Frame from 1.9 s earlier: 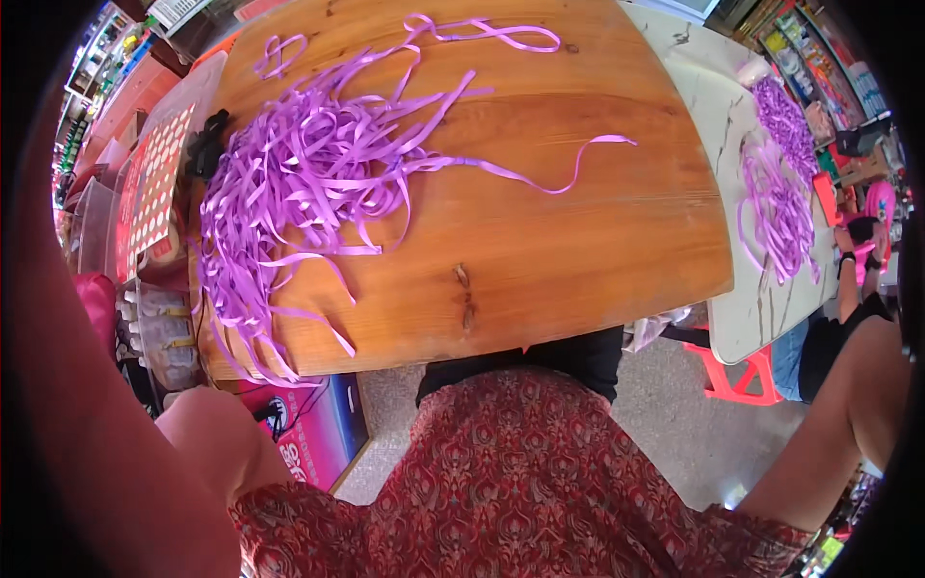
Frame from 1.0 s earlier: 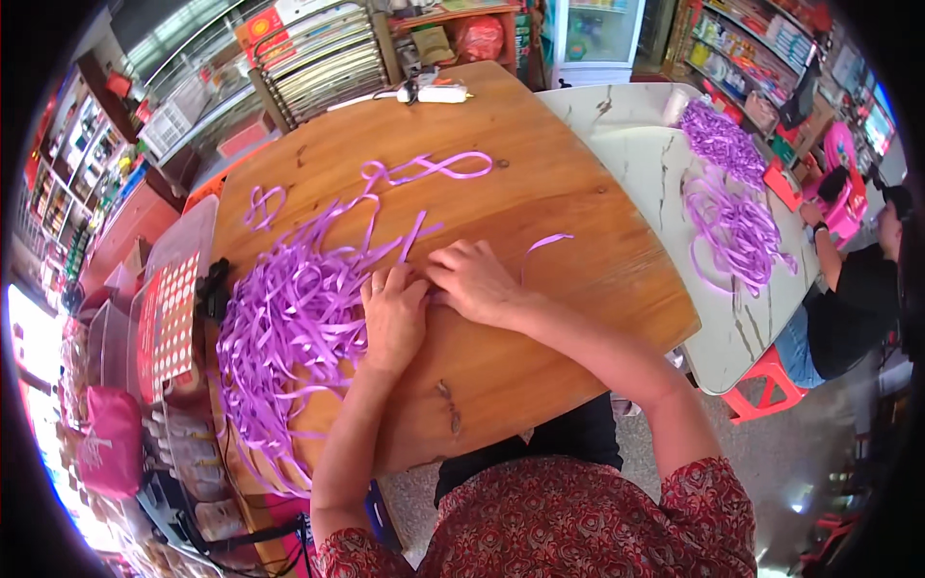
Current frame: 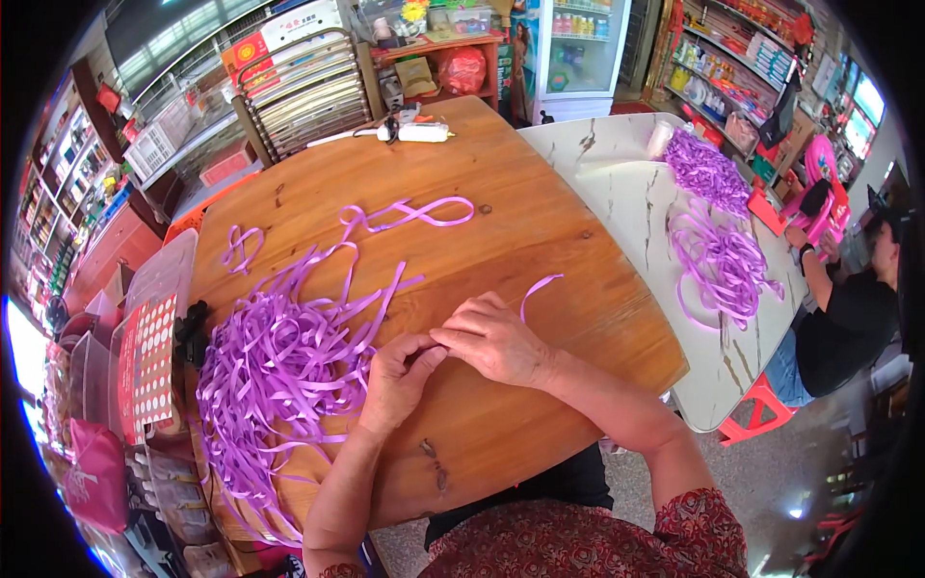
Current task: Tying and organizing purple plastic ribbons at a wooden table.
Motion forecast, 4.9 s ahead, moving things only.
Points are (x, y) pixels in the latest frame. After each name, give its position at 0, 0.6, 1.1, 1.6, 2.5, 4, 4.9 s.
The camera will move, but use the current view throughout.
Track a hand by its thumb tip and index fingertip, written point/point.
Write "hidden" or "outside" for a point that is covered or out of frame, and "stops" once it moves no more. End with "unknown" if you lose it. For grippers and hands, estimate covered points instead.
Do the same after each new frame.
purple ribbon with clasp ends: (484, 344) (453, 331) (459, 267) (427, 278) (498, 312) (454, 352) (457, 365)
left hand: (438, 352)/(441, 342) (429, 352)/(427, 346) (318, 334)/(317, 325) (236, 355)/(240, 349) (288, 343)/(288, 327) (457, 362)/(448, 337) (453, 372)/(448, 355)
right hand: (454, 355)/(440, 335) (471, 330)/(465, 322) (621, 207)/(618, 199) (657, 196)/(652, 196) (632, 205)/(617, 188) (471, 349)/(459, 334) (466, 368)/(452, 345)

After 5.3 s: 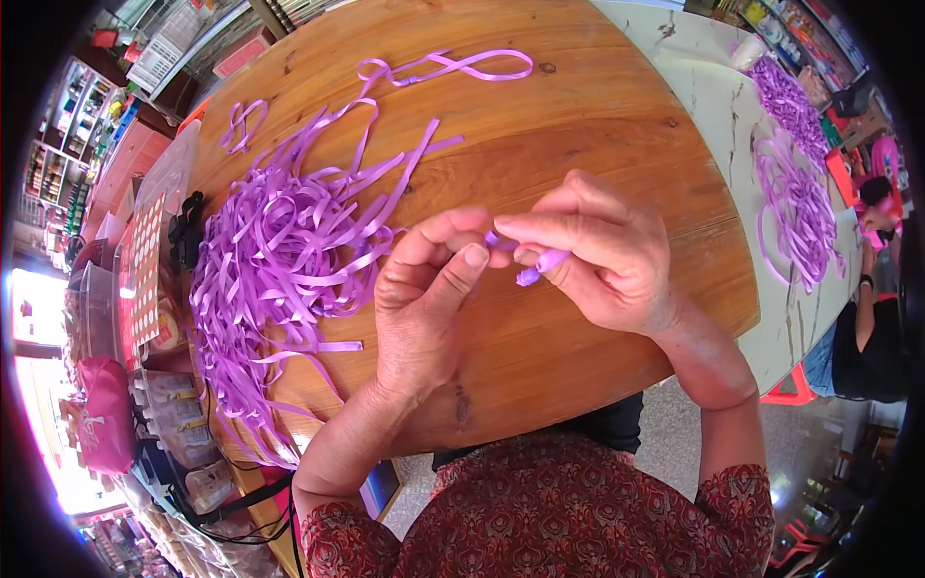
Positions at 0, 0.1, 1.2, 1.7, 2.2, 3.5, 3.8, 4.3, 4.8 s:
purple ribbon with clasp ends: (523, 260) (525, 252) (528, 240) (528, 241) (532, 232) (479, 230) (491, 224) (506, 234) (510, 235)
left hand: (479, 255)/(480, 214) (487, 249)/(484, 211) (479, 246)/(482, 226) (455, 231)/(474, 232) (453, 226)/(465, 221) (496, 252)/(525, 256) (490, 251)/(522, 254) (486, 254)/(488, 218) (478, 250)/(484, 233)
right hand: (534, 250)/(508, 223) (538, 235)/(507, 201) (539, 209)/(524, 198) (543, 208)/(532, 182) (559, 181)/(545, 148) (511, 259)/(499, 238) (516, 256)/(512, 238) (528, 236)/(525, 224) (526, 243)/(516, 225)

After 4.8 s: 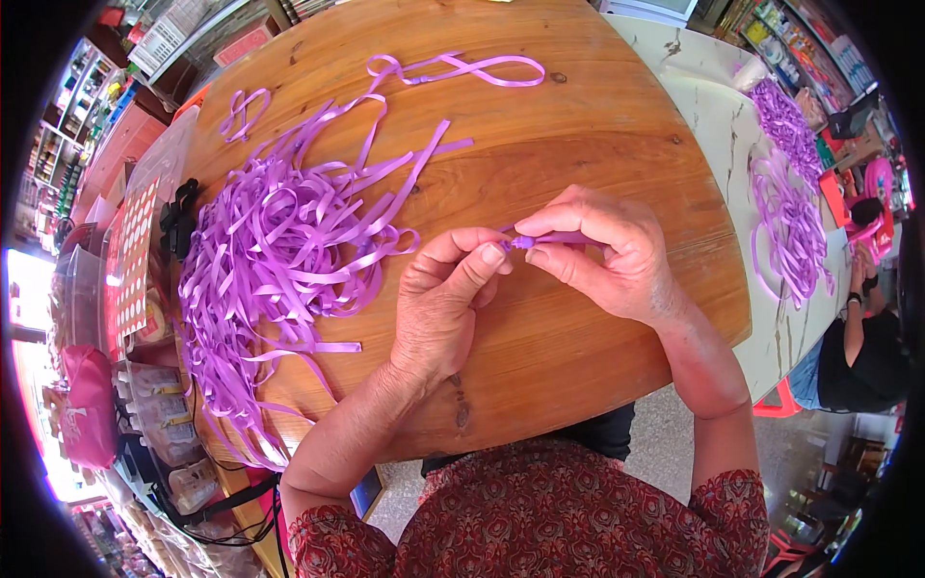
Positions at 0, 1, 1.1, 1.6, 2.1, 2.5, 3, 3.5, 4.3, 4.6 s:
purple ribbon with clasp ends: (523, 241) (515, 227) (515, 227) (518, 252) (516, 253) (521, 257) (521, 257) (508, 224) stops
left hand: (489, 254)/(496, 238) (504, 261)/(509, 259) (506, 262)/(510, 261) (503, 256)/(510, 262) (497, 248)/(507, 260) (528, 276)/(524, 259) (523, 278)/(526, 259) (532, 297)/(535, 277) (532, 298)/(533, 277) (534, 302)/(530, 284)
right hand: (539, 250)/(531, 232) (534, 266)/(531, 249) (536, 267)/(536, 251) (532, 271)/(524, 249) (530, 269)/(510, 233) (540, 262)/(536, 243) (539, 273)/(534, 249) (544, 293)/(544, 265) stops

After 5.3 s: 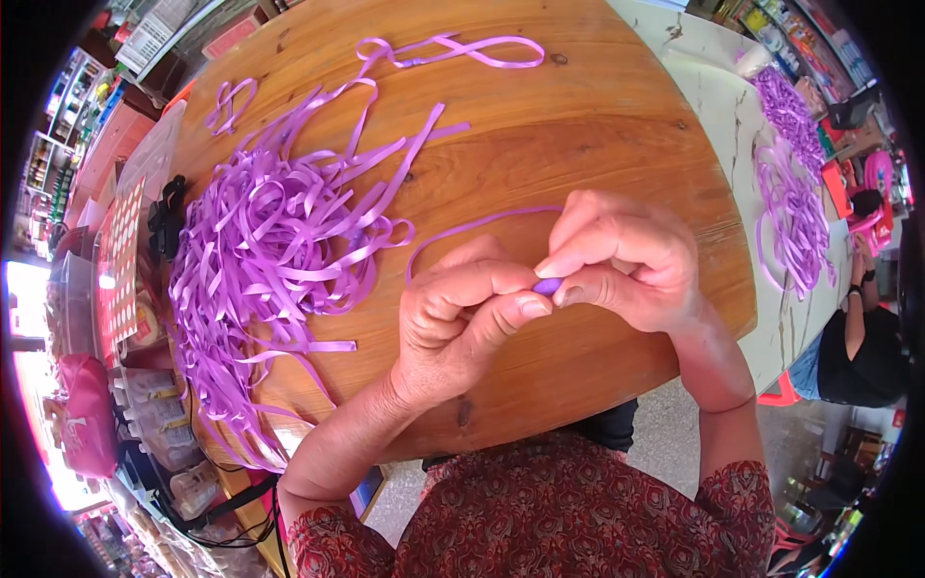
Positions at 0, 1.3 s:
purple ribbon with clasp ends: (513, 214) (758, 175)
left hand: (542, 307)/(545, 287) (435, 218)/(445, 212)
right hand: (550, 295)/(549, 261) (832, 162)/(829, 150)

